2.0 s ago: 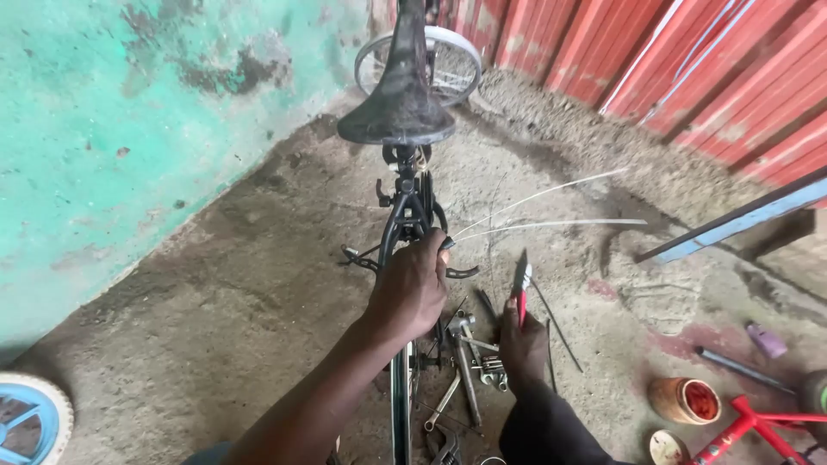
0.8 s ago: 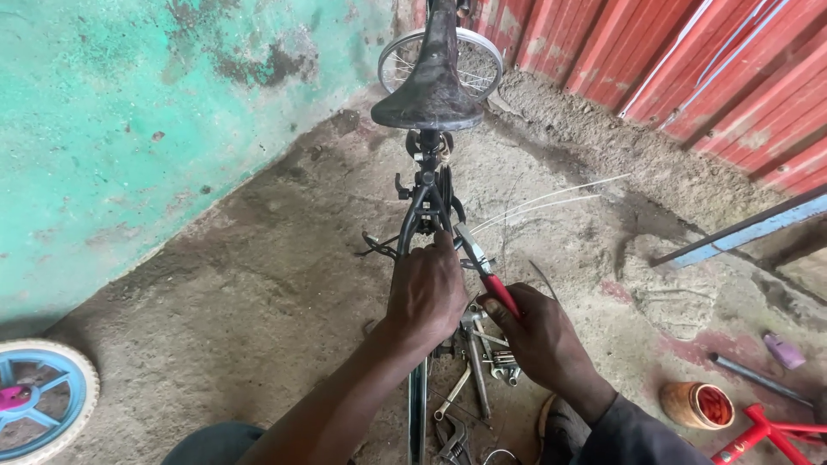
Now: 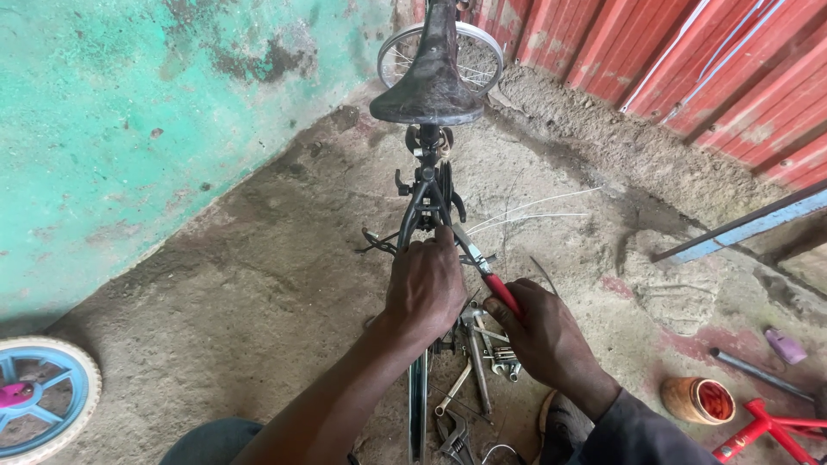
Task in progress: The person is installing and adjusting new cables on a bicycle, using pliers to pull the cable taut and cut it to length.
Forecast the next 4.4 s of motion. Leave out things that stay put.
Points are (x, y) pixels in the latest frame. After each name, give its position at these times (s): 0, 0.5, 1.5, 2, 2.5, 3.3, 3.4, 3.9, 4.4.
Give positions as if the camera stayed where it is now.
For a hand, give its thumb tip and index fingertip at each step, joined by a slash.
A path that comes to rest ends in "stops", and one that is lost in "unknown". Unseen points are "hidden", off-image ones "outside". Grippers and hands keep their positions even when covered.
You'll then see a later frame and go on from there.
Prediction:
red-handled pliers: (485, 270) (484, 284) (489, 269) (482, 282) (482, 259) (515, 247) (507, 253) (487, 277) (498, 285)
thin steel cable strands: (527, 209) (551, 212) hidden hidden (604, 224) (601, 215) (598, 209) (608, 219) (620, 226)
left hand: (449, 260)/(447, 241) (444, 252)/(442, 269) (445, 238)/(475, 201) (492, 183)/(468, 223) (415, 144)/(434, 182) (485, 220)/(486, 192) (468, 232)/(481, 220) (455, 264)/(458, 255) (463, 285)/(461, 281)
right hand: (486, 300)/(506, 327) (493, 309)/(491, 309) (495, 296)/(464, 314) (481, 309)/(455, 328) (468, 286)/(462, 280) (508, 276)/(507, 268) (502, 287)/(503, 286) (509, 312)/(506, 273) (512, 296)/(505, 287)

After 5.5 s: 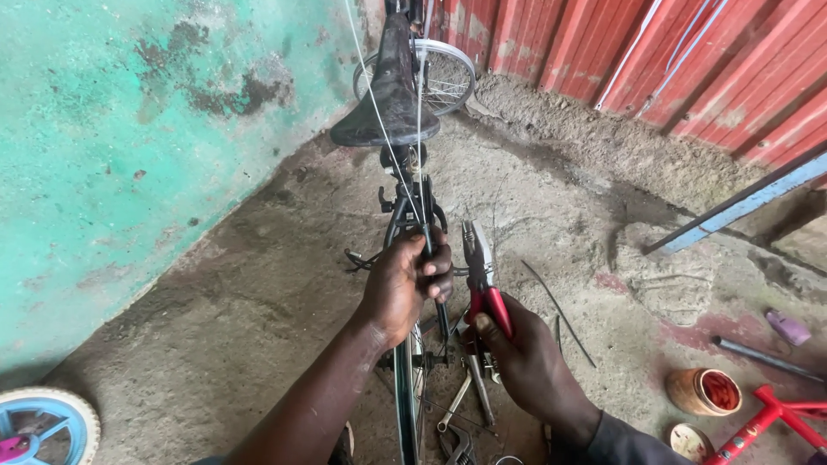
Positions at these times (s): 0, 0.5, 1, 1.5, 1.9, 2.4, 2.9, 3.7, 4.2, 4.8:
red-handled pliers: (483, 280) (497, 274) (532, 259) (529, 258) (529, 257) (532, 260) (529, 270) (514, 272) (489, 282) (481, 282)
thin steel cable strands: (402, 142) (380, 144) (417, 155) (357, 192) (376, 215) (375, 184) (394, 168) (470, 239) (491, 201) (527, 200)
short black cable sleeve: (428, 242) (443, 242) (478, 267) (471, 272) (470, 271) (473, 277) (480, 287) (474, 298) (456, 240) (459, 249)
left hand: (425, 242)/(443, 248) (439, 239)/(455, 237) (476, 264)/(490, 251) (465, 250)/(472, 259) (486, 284)/(473, 274) (489, 286)/(474, 276) (491, 298)/(483, 284) (449, 335)/(467, 261) (447, 252)/(460, 243) (449, 267)/(448, 238)
right hand: (476, 320)/(469, 327) (484, 308)/(473, 294) (490, 297)/(497, 287) (490, 293)/(495, 288) (496, 294)/(498, 286) (498, 298)/(502, 289) (499, 311)/(502, 294) (511, 297)/(494, 292) (493, 310)/(474, 304) (483, 316)/(487, 273)

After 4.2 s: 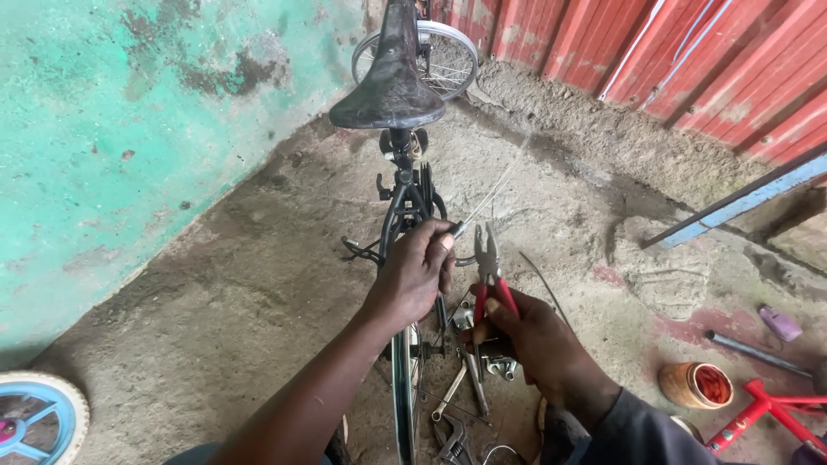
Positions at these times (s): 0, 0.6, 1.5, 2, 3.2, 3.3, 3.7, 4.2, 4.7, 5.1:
red-handled pliers: (490, 275) (482, 275) (478, 258) (478, 258) (490, 263) (489, 261) (486, 266) (489, 264) (485, 255) (495, 270)
thin steel cable strands: (494, 191) (531, 191) (561, 153) (599, 205) (568, 254) (569, 255) (573, 268) (574, 271) (665, 316) (666, 315)
short black cable sleeve: (456, 231) (460, 240) (462, 219) (478, 221) (512, 226) (519, 226) (528, 236) (528, 232) (537, 234) (527, 230)
left hand: (447, 243)/(460, 233) (448, 258)/(449, 228) (487, 279)/(508, 274) (469, 273)/(504, 287) (477, 282)/(494, 276) (483, 280)/(486, 279) (480, 286)/(475, 254) (478, 285)/(471, 281) (487, 276)/(488, 291) (493, 294)/(483, 308)
right hand: (493, 303)/(474, 297) (483, 310)/(488, 265) (490, 311)/(496, 300) (537, 244)/(548, 237) (538, 248)/(549, 236) (538, 249)/(538, 237) (533, 255)/(533, 266) (534, 255)/(536, 259) (536, 253)/(541, 245) (532, 252)/(544, 247)

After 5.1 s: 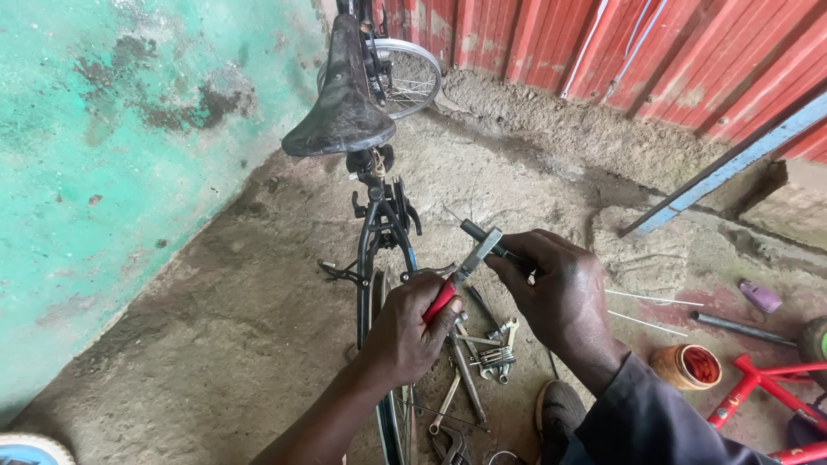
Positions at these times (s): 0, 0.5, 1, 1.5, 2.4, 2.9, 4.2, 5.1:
red-handled pliers: (457, 278) (461, 281) (463, 282) (427, 256) (423, 236) (396, 236) (410, 242) (396, 242)
thin steel cable strands: (619, 305) (613, 314) (517, 261) (517, 276) (519, 300) (512, 292) (482, 265) (505, 269)
short black cable sleeve: (482, 236) (477, 239) (483, 244) (457, 219) (435, 189) (407, 192) (429, 203) (411, 200)
left hand: (457, 302)/(450, 316) (460, 302)/(472, 328) (460, 300)/(459, 335) (411, 280)/(403, 248) (409, 286)/(405, 272) (391, 278)/(405, 277) (399, 291)/(406, 285) (393, 290)/(412, 276)
right hand: (486, 257)/(498, 251) (486, 259)/(492, 245) (478, 261)/(489, 246) (476, 243)/(467, 265) (449, 208)/(445, 197) (437, 213)/(435, 208) (465, 225)/(454, 216) (458, 217)/(454, 212)

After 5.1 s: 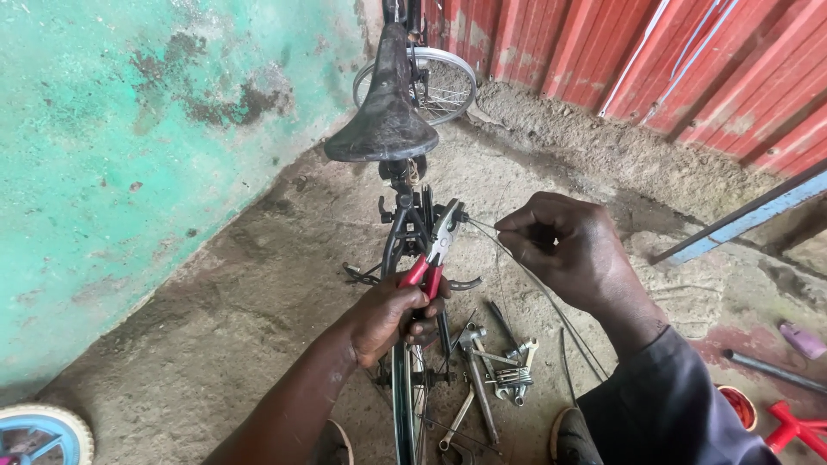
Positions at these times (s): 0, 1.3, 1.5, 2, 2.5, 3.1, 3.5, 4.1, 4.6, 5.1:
red-handled pliers: (433, 254) (428, 260) (427, 260) (418, 250) (429, 249) (429, 248) (443, 259) (445, 261) (440, 246) (390, 238)
thin steel cable strands: (547, 293) (495, 319) (496, 320) (489, 244) (515, 281) (518, 277) (563, 330) (562, 333) (497, 221) hidden
short black cable sleeve: (451, 213) (445, 225) (445, 225) (432, 209) (445, 211) (444, 208) (465, 218) (472, 224) (461, 204) (481, 202)
left hand: (426, 303)/(446, 290) (422, 312)/(447, 300) (422, 312)/(446, 300) (412, 295)/(428, 284) (418, 298)/(422, 286) (421, 298)/(429, 287) (432, 302)/(434, 286) (445, 294)/(441, 281) (436, 279)/(433, 270) (402, 277)/(401, 274)
right hand: (504, 235)/(500, 231) (469, 277)/(452, 255) (468, 279)/(451, 257) (501, 247)/(492, 228) (498, 246)/(494, 242) (495, 242)/(494, 229) (489, 240)/(485, 252) (500, 241)/(496, 253) (509, 235)/(505, 234) (535, 232)/(526, 237)

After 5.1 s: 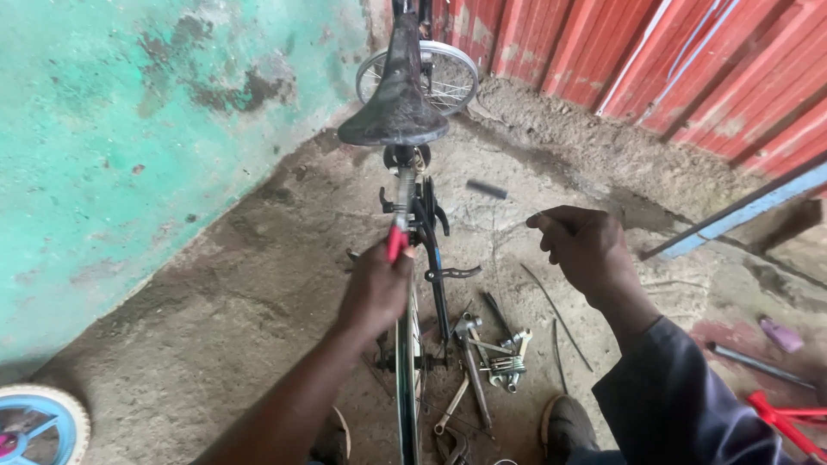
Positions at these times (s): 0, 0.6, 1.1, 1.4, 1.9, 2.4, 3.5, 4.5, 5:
red-handled pliers: (399, 222) (431, 297) (443, 289) (447, 280) (385, 260) (406, 252) (411, 249) (495, 387) outside
curved silver brake guide tube: (507, 461) (507, 461) (507, 461) (490, 451) (476, 401) (438, 258) (466, 254) hidden hidden
left hand: (411, 259)/(408, 258) (426, 318)/(421, 323) (425, 316)/(423, 313) (435, 310)/(432, 301) (431, 283)/(434, 277) (449, 264)/(451, 271) (430, 261)/(433, 265) (504, 403)/(490, 403) (255, 278)/(269, 259)
right hand: (538, 219)/(529, 225) (521, 307)/(507, 308) (521, 439)/(526, 442) (513, 455)/(513, 455) (538, 299)/(536, 297) (483, 260)/(486, 239) (484, 273)/(471, 265) (489, 335)/(498, 346) (501, 278)/(484, 296)

